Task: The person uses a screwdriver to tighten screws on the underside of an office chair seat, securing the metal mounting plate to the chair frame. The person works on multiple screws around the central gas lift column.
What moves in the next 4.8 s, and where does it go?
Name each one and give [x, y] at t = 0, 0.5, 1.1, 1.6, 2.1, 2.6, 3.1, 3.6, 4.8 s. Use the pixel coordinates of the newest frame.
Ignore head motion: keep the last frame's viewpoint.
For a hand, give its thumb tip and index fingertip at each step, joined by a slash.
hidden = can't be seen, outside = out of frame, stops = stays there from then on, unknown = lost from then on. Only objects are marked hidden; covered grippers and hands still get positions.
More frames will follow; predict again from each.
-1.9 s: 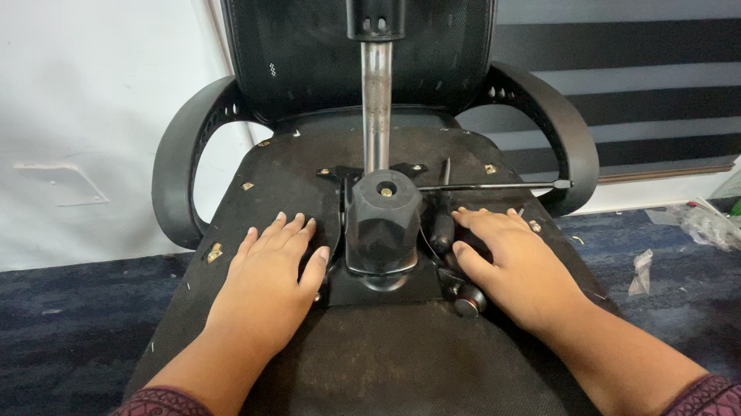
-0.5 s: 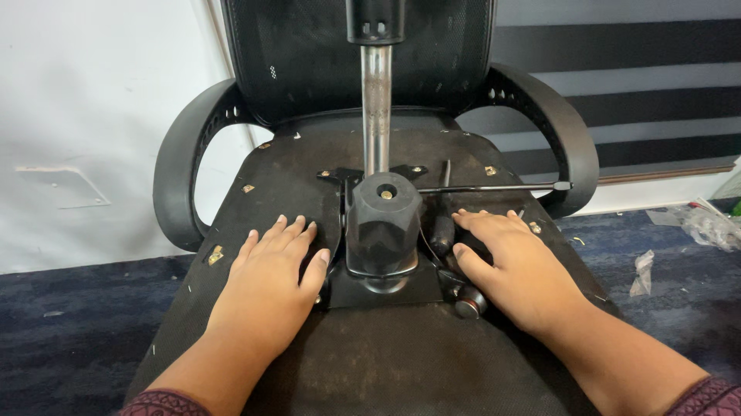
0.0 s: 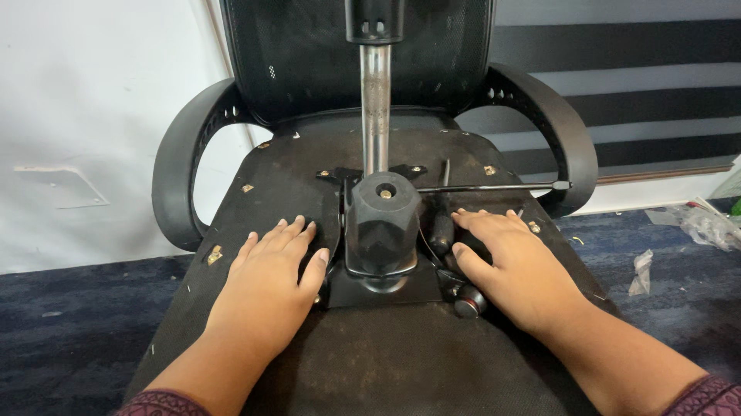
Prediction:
red and black screwdriver: [475, 294] [475, 294] [475, 294] [475, 294] [542, 268] [659, 149] outside outside hidden
left hand: [320, 254]/[308, 224] [320, 253]/[308, 224] [320, 255]/[308, 226] [315, 261]/[308, 230] [306, 265]/[293, 212] [388, 321]/[406, 250] outside/[506, 321] outside/[557, 330] [547, 370]/[534, 327]
right hand: [459, 250]/[457, 217] [460, 248]/[457, 216] [464, 249]/[467, 249] [483, 335]/[464, 271] [553, 293]/[512, 260] [666, 157]/[666, 126] outside outside unknown

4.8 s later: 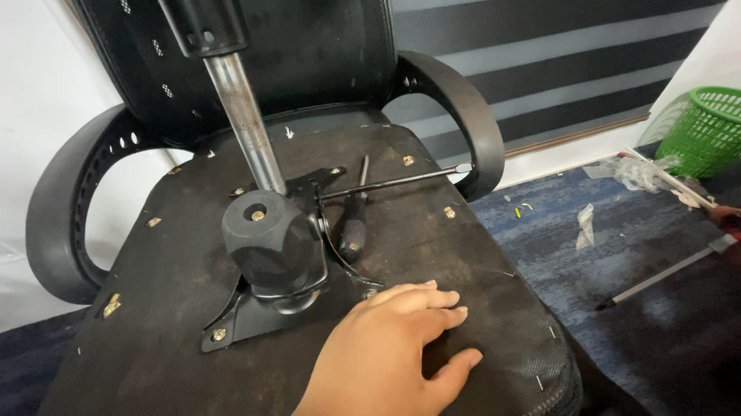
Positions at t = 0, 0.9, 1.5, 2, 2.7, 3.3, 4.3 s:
red and black screwdriver: hidden [625, 221] [581, 216] [509, 241] [430, 290] [229, 171] [25, 193]
left hand: [468, 363]/[455, 321] [414, 354]/[427, 308] [275, 413]/[302, 355] outside/[128, 342] outside/[90, 349] [139, 398]/[109, 304] [109, 386]/[93, 313]

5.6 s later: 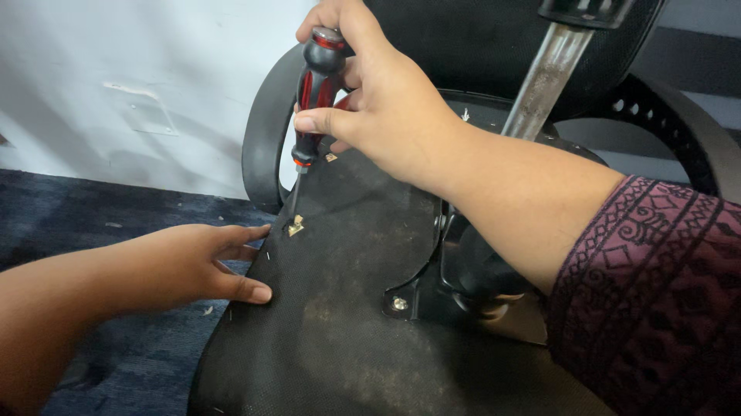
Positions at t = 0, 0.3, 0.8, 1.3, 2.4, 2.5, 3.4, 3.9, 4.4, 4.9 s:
red and black screwdriver: [310, 127] [308, 128] [306, 125] [287, 131] [287, 147] [288, 152] [281, 148] [282, 155] [297, 148] [301, 149]
left hand: [270, 299]/[262, 231] [270, 298]/[262, 230] [271, 297]/[262, 232] [272, 300]/[265, 231] [276, 57]/[280, 57] [277, 61]/[279, 58] [287, 62]/[278, 62] [297, 70]/[279, 75] [284, 81]/[289, 74] [290, 84]/[304, 76]
right hand: [297, 121]/[298, 28] [298, 125]/[294, 34] [298, 125]/[292, 38] [273, 81]/[247, 17] [262, 90]/[277, 70] [266, 91]/[281, 74] [265, 90]/[264, 66] [257, 106]/[272, 79] [281, 89]/[277, 63] [270, 65]/[288, 70]

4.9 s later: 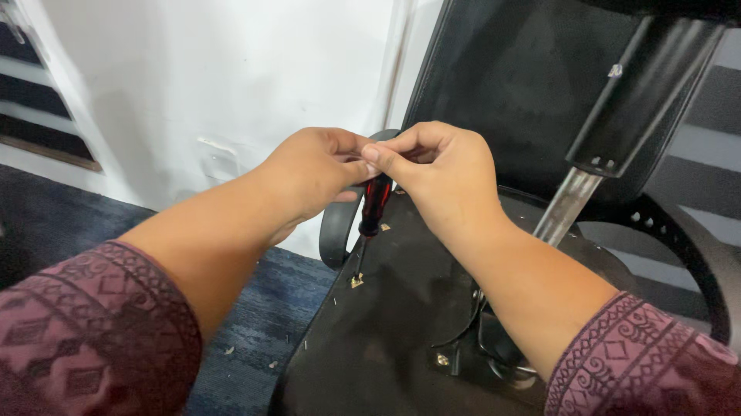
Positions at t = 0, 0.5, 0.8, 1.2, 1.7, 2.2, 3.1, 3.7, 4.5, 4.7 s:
left hand: [373, 163]/[379, 155] [369, 176]/[370, 149] [372, 182]/[367, 163] [367, 187]/[371, 173] [367, 202]/[374, 182] [373, 190]/[381, 176] [383, 188]/[383, 173] [377, 196]/[380, 186] [379, 193]/[384, 181] [381, 201]/[378, 182]
right hand: [369, 152]/[377, 155] [368, 154]/[370, 154] [372, 164]/[374, 158] [363, 170]/[374, 165] [375, 162]/[380, 154] [393, 162]/[393, 151] [370, 162]/[374, 159] [376, 169]/[379, 158] [378, 165]/[374, 154] [373, 168]/[379, 161]

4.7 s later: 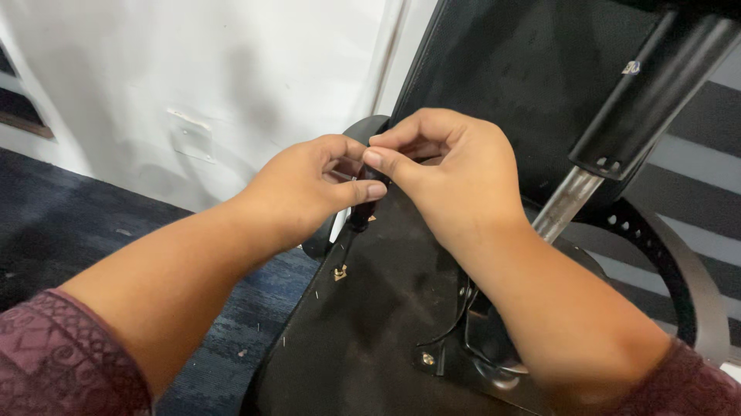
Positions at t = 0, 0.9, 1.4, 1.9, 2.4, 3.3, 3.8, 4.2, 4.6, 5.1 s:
left hand: [376, 190]/[373, 170] [371, 181]/[376, 164] [370, 187]/[373, 171] [381, 197]/[383, 187] [378, 190]/[383, 176] [383, 196]/[382, 190] [383, 186]/[386, 184] [374, 182]/[373, 171] [385, 192]/[376, 180] [382, 194]/[379, 179]
right hand: [372, 154]/[378, 147] [371, 158]/[368, 135] [377, 157]/[373, 138] [375, 162]/[374, 146] [380, 163]/[383, 148] [366, 167]/[376, 148] [372, 165]/[380, 146] [389, 166]/[378, 140] [376, 167]/[378, 151] [384, 164]/[381, 149]

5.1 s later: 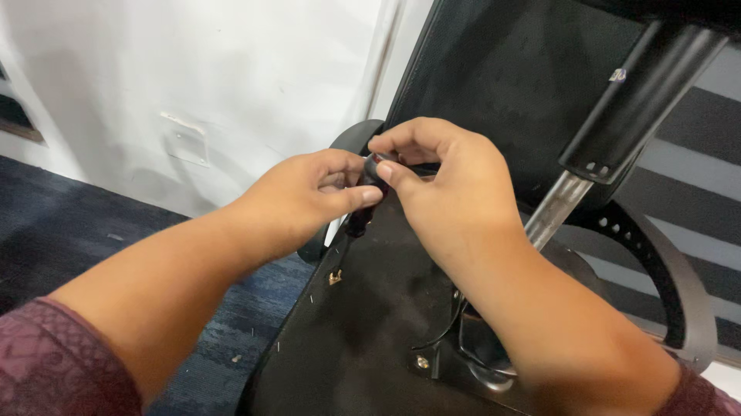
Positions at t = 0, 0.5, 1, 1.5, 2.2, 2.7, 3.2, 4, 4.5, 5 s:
red and black screwdriver: [360, 217] [355, 219] [359, 214] [361, 209] [356, 207] [363, 208] [363, 212] [367, 220] [375, 224] [374, 221]
left hand: [378, 196]/[375, 181] [380, 201]/[367, 187] [375, 196]/[375, 177] [358, 183]/[370, 171] [360, 190]/[353, 160] [367, 184]/[364, 168] [372, 199]/[368, 174] [394, 209]/[378, 179] [386, 206]/[383, 187] [395, 205]/[391, 180]
right hand: [380, 167]/[377, 152] [373, 162]/[369, 147] [374, 161]/[376, 150] [370, 165]/[374, 153] [377, 161]/[378, 147] [384, 158]/[381, 144] [387, 164]/[388, 146] [389, 165]/[397, 148] [396, 165]/[405, 158] [400, 171]/[411, 155]

